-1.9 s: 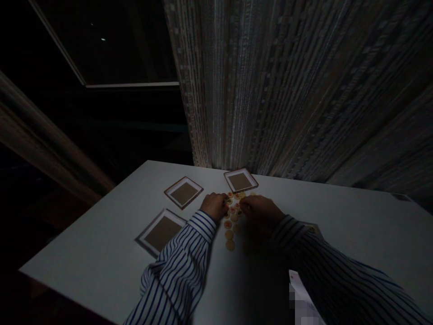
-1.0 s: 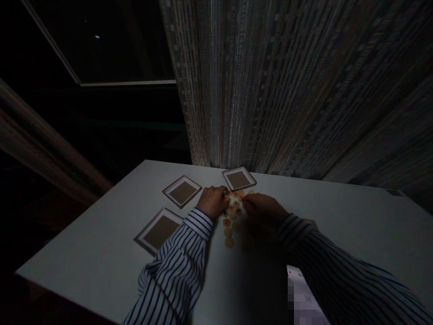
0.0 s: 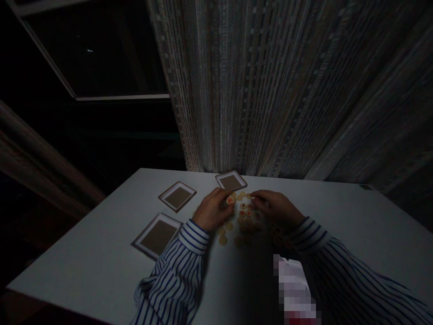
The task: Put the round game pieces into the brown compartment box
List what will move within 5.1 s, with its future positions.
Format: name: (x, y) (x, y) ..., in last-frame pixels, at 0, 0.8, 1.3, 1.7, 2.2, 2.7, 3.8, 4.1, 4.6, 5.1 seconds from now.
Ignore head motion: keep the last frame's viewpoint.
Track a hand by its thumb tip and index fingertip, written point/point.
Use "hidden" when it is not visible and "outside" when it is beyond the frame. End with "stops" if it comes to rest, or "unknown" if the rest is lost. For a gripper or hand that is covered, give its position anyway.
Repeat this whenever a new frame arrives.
round wooden game piece with red character: (230, 200) (246, 210) (254, 213) (260, 211) (264, 224) hidden hidden hidden hidden hidden
left hand: (231, 203)/(235, 193) (248, 214)/(251, 206) (255, 218)/(258, 210) (261, 215)/(262, 207) (268, 225)/(270, 221) (271, 234)/(271, 228) (274, 233)/(273, 227) (275, 233)/(275, 227) (277, 230)/(278, 227) (272, 229)/(276, 229)
right hand: (253, 200)/(249, 197) (283, 210)/(276, 206) (287, 217)/(280, 213) (289, 217)/(282, 214) (289, 223)/(282, 218) (288, 229)/(281, 226) (281, 234)/(274, 229) (281, 236)/(274, 230) (281, 235)/(274, 224) (281, 234)/(277, 230)

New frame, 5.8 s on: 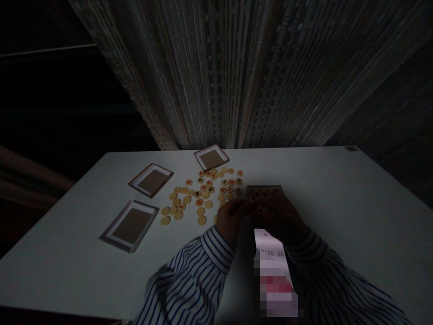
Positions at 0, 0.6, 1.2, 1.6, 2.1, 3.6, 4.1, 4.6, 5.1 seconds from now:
right hand: (256, 213)/(252, 208) (257, 208)/(252, 206) (262, 199)/(258, 193) (262, 201)/(257, 196) (256, 204)/(257, 206) (256, 204)/(258, 209) unknown

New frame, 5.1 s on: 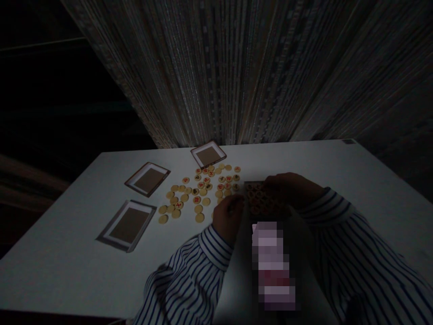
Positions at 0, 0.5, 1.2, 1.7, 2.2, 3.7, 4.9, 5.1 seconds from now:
left hand: (240, 203)/(243, 198) (241, 200)/(241, 198) (229, 179)/(227, 179) (225, 162)/(225, 163) (216, 177)/(223, 174) (227, 183)/(226, 182) (230, 177)/(228, 173) (234, 175)/(233, 171)
right hand: (267, 189)/(264, 190) (271, 188)/(268, 188) (280, 182)/(276, 184) (282, 175)/(276, 177) (258, 167)/(253, 169) (255, 176)/(250, 173) (258, 176)/(252, 172) (259, 175)/(253, 171)

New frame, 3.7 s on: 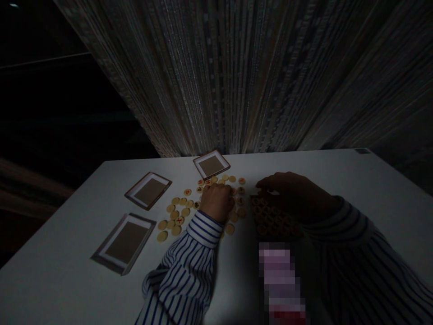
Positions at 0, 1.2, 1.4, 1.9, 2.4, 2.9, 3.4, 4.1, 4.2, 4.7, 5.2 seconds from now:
round wooden game piece: hidden (236, 191) (239, 189) (255, 198) (263, 201) (260, 197) (266, 192) stops
left hand: (231, 198)/(230, 196) (235, 192)/(232, 187) (239, 191)/(238, 186) (257, 199)/(258, 192) (267, 209)/(267, 202) (265, 209)/(262, 196) (271, 203)/(264, 190) (270, 201)/(264, 189) (270, 201)/(264, 189) (269, 199)/(262, 187) (271, 195)/(260, 186)
right hand: (263, 193)/(257, 188) (265, 193)/(258, 188) (267, 192)/(260, 187) (274, 196)/(271, 197) (272, 203)/(272, 203) (273, 196)/(275, 196) (276, 195)/(275, 190) (278, 195)/(274, 189) (277, 195)/(274, 189) (277, 196)/(272, 188) (277, 198)/(267, 187)

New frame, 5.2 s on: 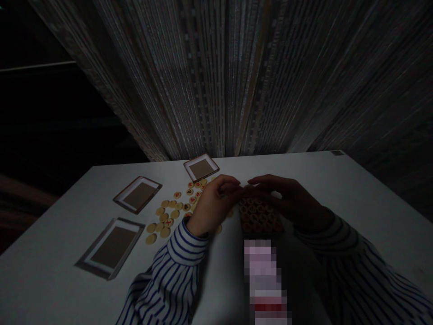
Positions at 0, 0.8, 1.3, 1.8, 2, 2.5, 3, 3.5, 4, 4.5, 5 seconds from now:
left hand: (249, 193)/(240, 185) (247, 194)/(241, 186) (246, 192)/(241, 186) (244, 193)/(242, 187) (245, 194)/(242, 188) (243, 195)/(243, 190) (239, 208)/(240, 211) (242, 214)/(241, 216) (241, 215)/(244, 217) (240, 215)/(242, 217) (238, 212)/(242, 211)
right hand: (252, 195)/(246, 186) (253, 198)/(247, 187) (253, 198)/(248, 191) (252, 201)/(245, 192) (253, 203)/(247, 194) (254, 204)/(248, 195) (259, 205)/(255, 201) (265, 209)/(260, 207) (259, 212)/(259, 211) (256, 214)/(257, 213) (251, 215)/(251, 215)

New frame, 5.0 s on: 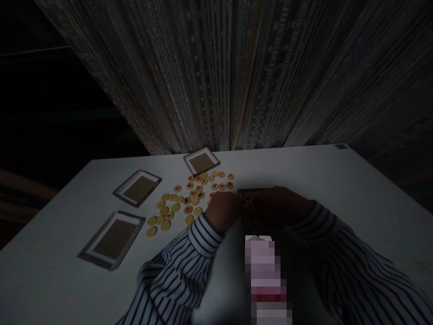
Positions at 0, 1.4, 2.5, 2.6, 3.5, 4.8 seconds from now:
left hand: (239, 205)/(243, 204) (239, 205)/(242, 204) (239, 207)/(242, 208) (240, 207)/(243, 208) (237, 193)/(236, 194) (233, 175)/(232, 170)

